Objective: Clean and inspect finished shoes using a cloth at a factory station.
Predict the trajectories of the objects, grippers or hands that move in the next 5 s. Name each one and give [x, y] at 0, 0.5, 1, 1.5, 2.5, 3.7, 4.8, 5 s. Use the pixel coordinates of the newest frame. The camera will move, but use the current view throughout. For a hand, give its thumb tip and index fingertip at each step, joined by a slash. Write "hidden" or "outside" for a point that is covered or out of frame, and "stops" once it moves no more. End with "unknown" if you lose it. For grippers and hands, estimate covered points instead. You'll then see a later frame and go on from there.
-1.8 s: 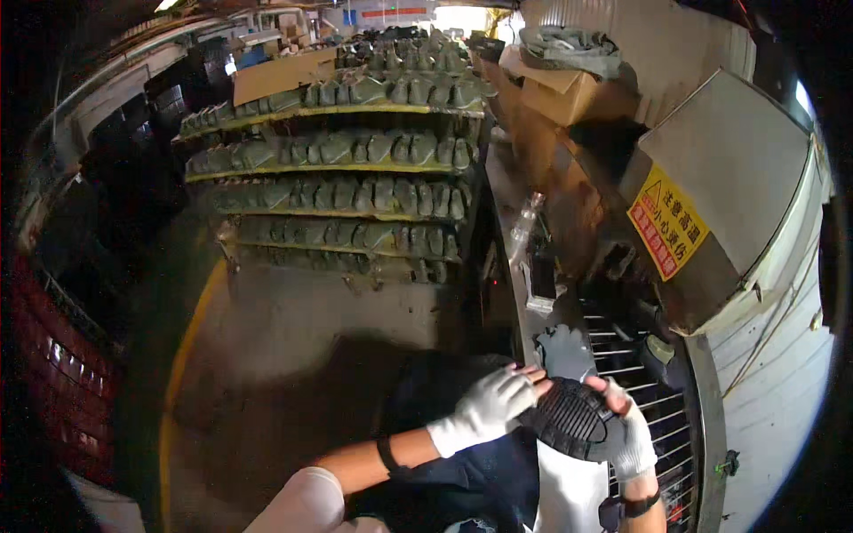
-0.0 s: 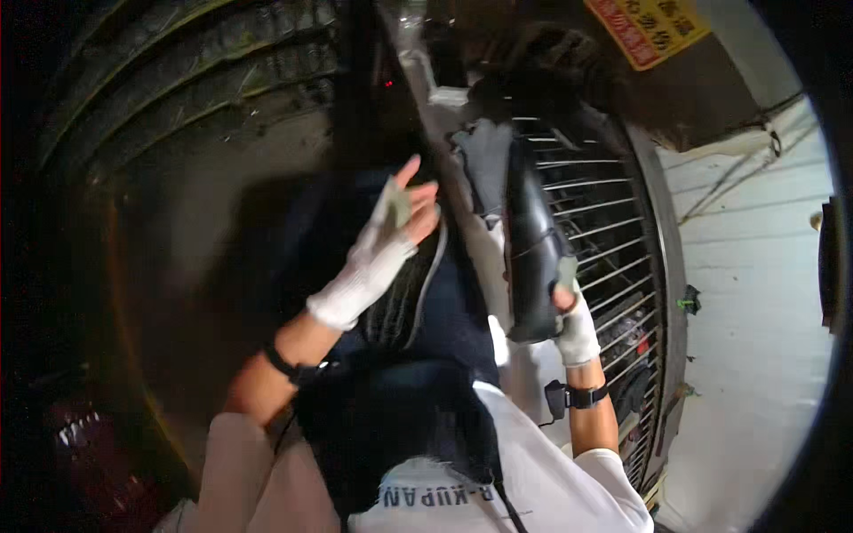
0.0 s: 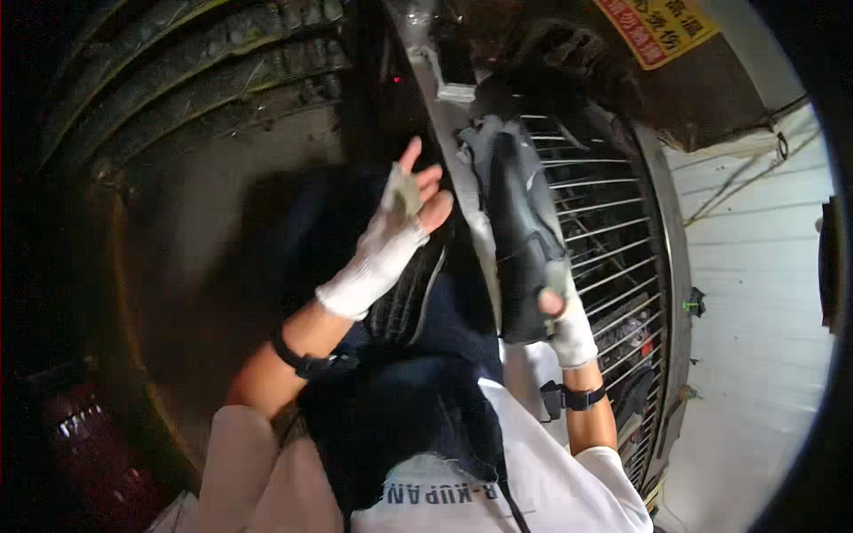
black rubber sole: [407, 282] [388, 262] [397, 246] [383, 218] [369, 168] [472, 217] [447, 304] [403, 244]
black leather shoe on green last: [524, 247] [453, 251] [521, 251] [483, 235] [393, 243] [452, 270] [416, 215] [414, 204]
left hand: [427, 196]/[407, 157] [380, 197]/[381, 170] [392, 174]/[406, 160] [327, 119]/[394, 109] [384, 252]/[376, 143] [457, 271]/[445, 186] [411, 297]/[446, 252] [374, 306]/[406, 290]
right hand: [537, 290]/[538, 253] [483, 243]/[451, 246] [544, 234]/[503, 236] [524, 214]/[449, 228] [442, 231]/[412, 253] [450, 249]/[443, 177] [462, 243]/[449, 214] [433, 213]/[436, 193]

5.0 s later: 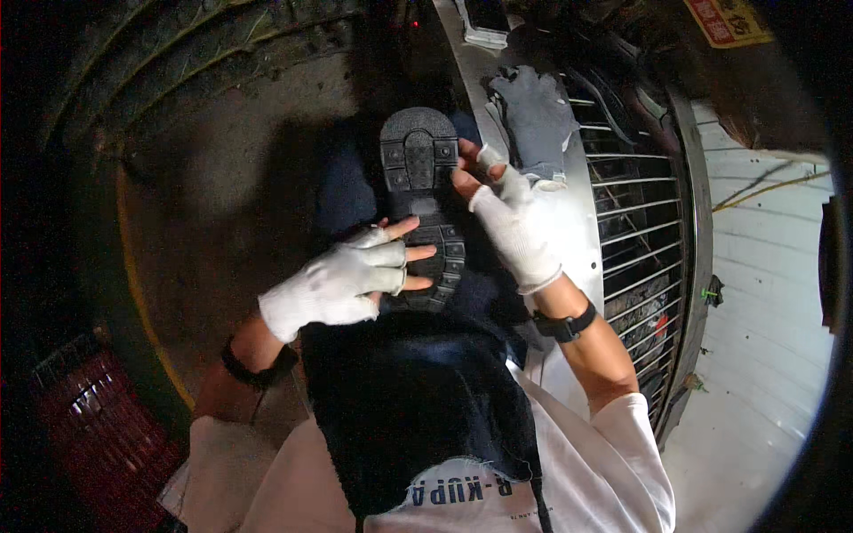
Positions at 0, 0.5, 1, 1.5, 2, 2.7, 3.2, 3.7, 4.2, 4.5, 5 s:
black rubber sole: [421, 207] [426, 204] [429, 135] [429, 152] [438, 166] [458, 199] [339, 205] [396, 361] [490, 151] [625, 252] [664, 315]
black leather shoe on green last: [437, 172] [435, 143] [434, 126] [462, 163] [531, 268] [413, 265] [418, 261] [435, 315] [509, 184] [638, 261] [658, 328]
left hand: [385, 278]/[422, 262] [416, 242]/[408, 166] [417, 182]/[408, 140] [416, 171]/[410, 125] [433, 284]/[417, 173] [310, 180]/[388, 172] [328, 194]/[346, 132] [438, 209]/[401, 137] [422, 224]/[421, 178] [404, 204]/[415, 213] [363, 200]/[361, 210]
right hand: [459, 174]/[462, 149] [456, 222]/[453, 183] [445, 178]/[454, 154] [434, 157]/[434, 125] [651, 208]/[542, 170] [444, 275]/[466, 191] [473, 199]/[415, 193] [460, 285]/[441, 267] [512, 189]/[489, 179] [646, 263]/[631, 250] [602, 180]/[618, 169]

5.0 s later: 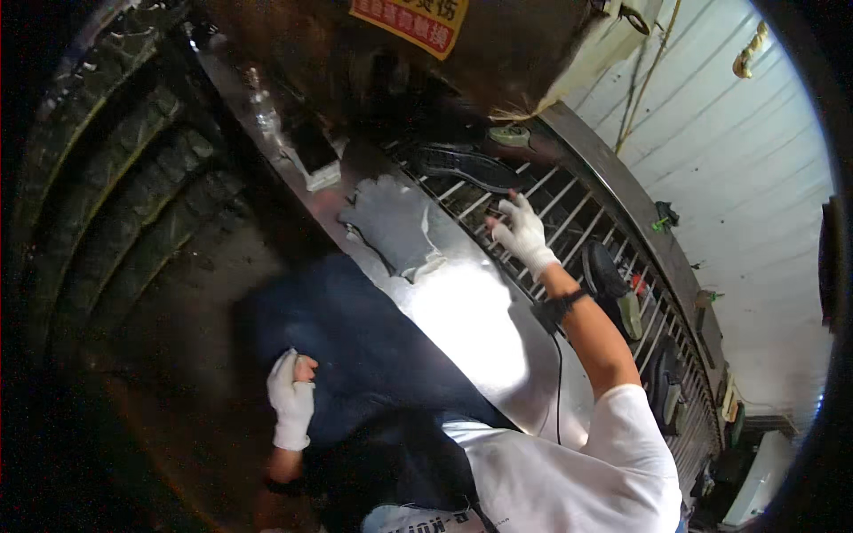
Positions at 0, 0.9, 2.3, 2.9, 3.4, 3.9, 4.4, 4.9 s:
black rubber sole: [467, 167] [382, 301] [353, 360] [327, 349] [304, 337] [275, 309] [283, 312] [291, 355]
brown leather shoe on green last: [522, 140] [522, 140] [508, 254] [349, 379] [374, 345] [318, 385] [310, 394] [299, 420]
left hand: [303, 361]/[308, 366] [357, 342]/[351, 309] [308, 362]/[304, 334] [267, 311]/[330, 279] [255, 291]/[273, 265] [234, 308]/[286, 271] [253, 354]/[286, 290] [258, 425]/[239, 324]
right hand: [492, 227]/[503, 206] [465, 196]/[450, 188] [529, 256]/[514, 257] [385, 346]/[362, 359] [422, 295]/[388, 309] [363, 335]/[343, 356] [362, 341]/[347, 371] [347, 383]/[377, 379]

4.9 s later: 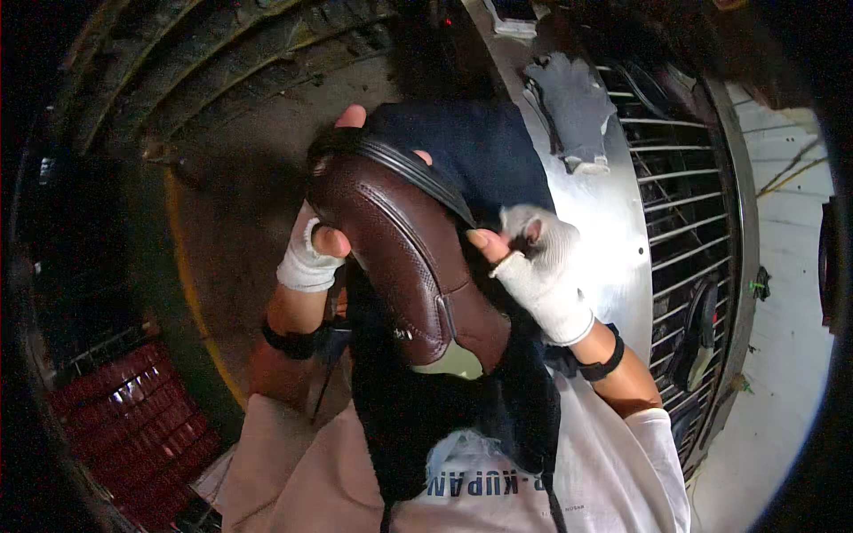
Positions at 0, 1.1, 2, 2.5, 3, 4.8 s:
black rubber sole: [413, 171] [453, 112] [548, 232] [454, 203] [463, 233] [447, 234]
brown leather shoe on green last: [407, 260] [513, 203] [591, 270] [507, 182] [443, 128] [410, 274]
left hand: [327, 246]/[352, 112] [525, 188]/[468, 82] [471, 263]/[491, 175] [450, 155]/[443, 109] [443, 248]/[446, 192] [323, 170]/[425, 158]
right hand: [469, 237]/[504, 250] [532, 248]/[570, 125] [543, 228]/[547, 169] [467, 135]/[477, 119] [483, 246]/[492, 200] [477, 298]/[475, 263]

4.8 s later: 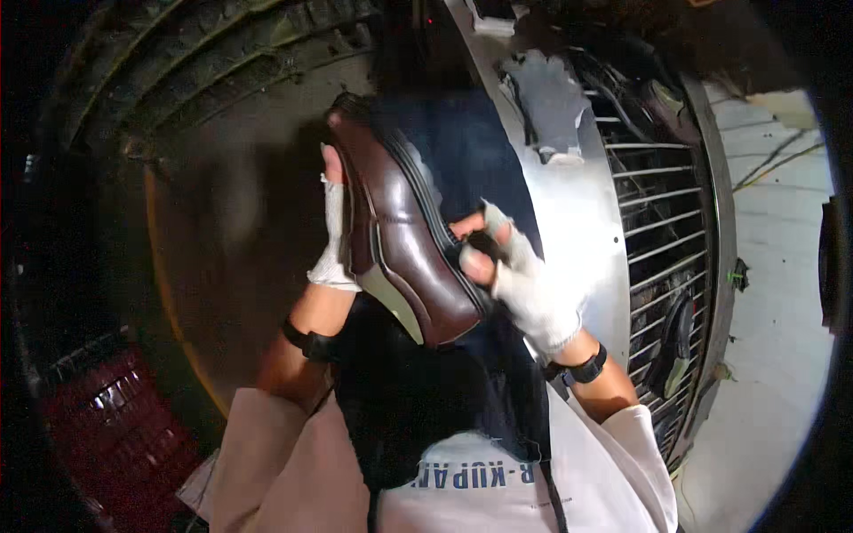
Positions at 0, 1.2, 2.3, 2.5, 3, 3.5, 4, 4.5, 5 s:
brown leather shoe on green last: [397, 233] [675, 230] [685, 311] stops
black rubber sole: [613, 96] [613, 96] [613, 96] [613, 96] [613, 96] [626, 115] [685, 229] [498, 169] [521, 146]
brown leather shoe on green last: [670, 112] [670, 112] [670, 112] [670, 112] [670, 112] [670, 112] [670, 112] [696, 148] [679, 169]
left hand: [313, 147]/[409, 137] [648, 389]/[682, 244] unknown
right hand: [460, 264]/[457, 235] [674, 253]/[678, 248] [600, 146]/[620, 130] [585, 159]/[602, 142] [588, 150]/[607, 131] [625, 162]/[628, 149] [664, 169]/[623, 147] [656, 120]/[677, 104] [659, 217]/[656, 203]

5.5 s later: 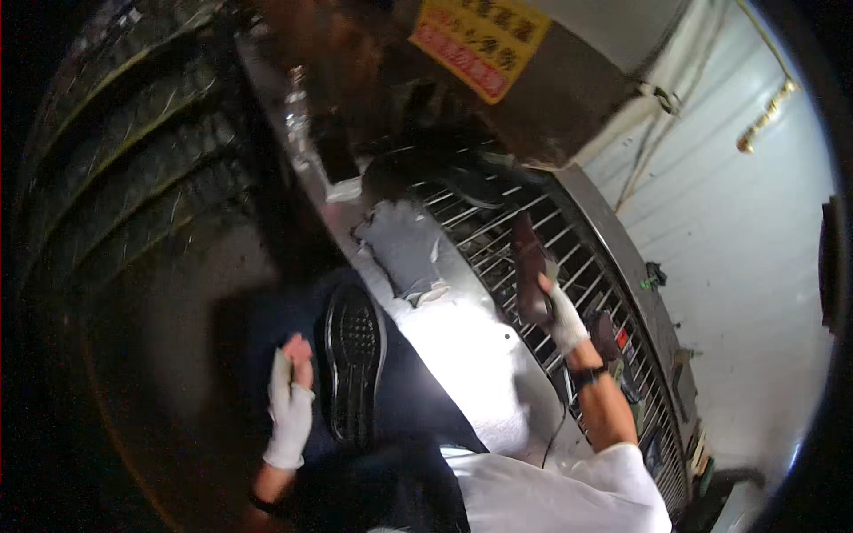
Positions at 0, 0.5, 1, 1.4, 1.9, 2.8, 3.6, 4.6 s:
black rubber sole: [355, 362] [355, 362] [350, 351] [318, 358] [273, 316] [289, 310] [312, 350] [375, 319]
brown leather shoe on green last: [532, 269] [352, 379] [423, 372] [432, 329] [358, 355] [337, 370] [314, 399] [388, 385]
left hand: [313, 362]/[304, 337] [282, 301]/[330, 271] [346, 298]/[317, 258] [293, 288]/[327, 269] [261, 267]/[312, 242] [323, 380]/[316, 280] [269, 399]/[273, 310] [407, 369]/[384, 299]
right hand: [546, 280]/[536, 278] [425, 363]/[383, 359] [423, 362]/[397, 407] [459, 307]/[428, 315] [400, 325]/[364, 340] [386, 341]/[362, 358] [362, 390]/[364, 362] [389, 349]/[367, 316]

